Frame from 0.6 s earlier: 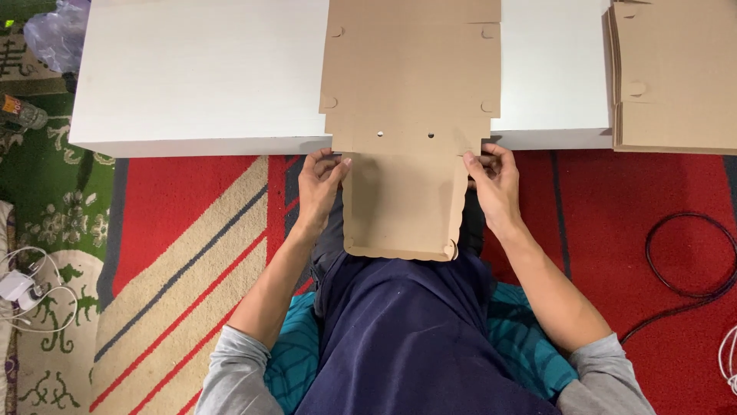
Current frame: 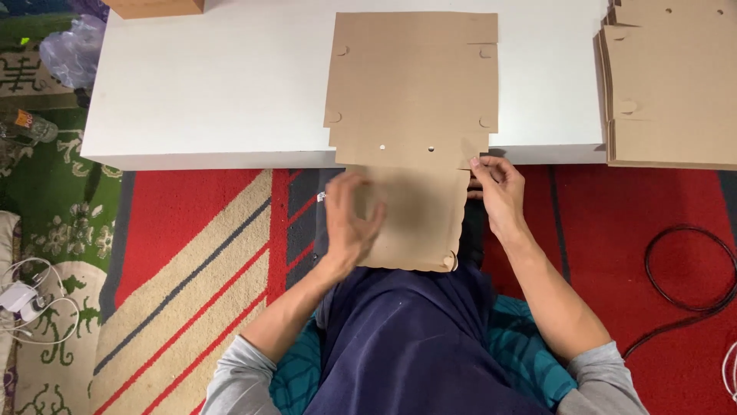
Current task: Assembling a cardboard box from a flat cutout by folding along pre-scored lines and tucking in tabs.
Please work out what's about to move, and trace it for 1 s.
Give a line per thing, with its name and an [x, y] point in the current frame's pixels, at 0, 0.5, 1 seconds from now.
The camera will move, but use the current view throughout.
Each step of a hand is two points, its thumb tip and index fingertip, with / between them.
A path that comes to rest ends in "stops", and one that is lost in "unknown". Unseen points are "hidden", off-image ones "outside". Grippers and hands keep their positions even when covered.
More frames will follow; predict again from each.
left hand: [379, 202]/[369, 179] [457, 270]/[441, 257] [392, 266]/[388, 253]

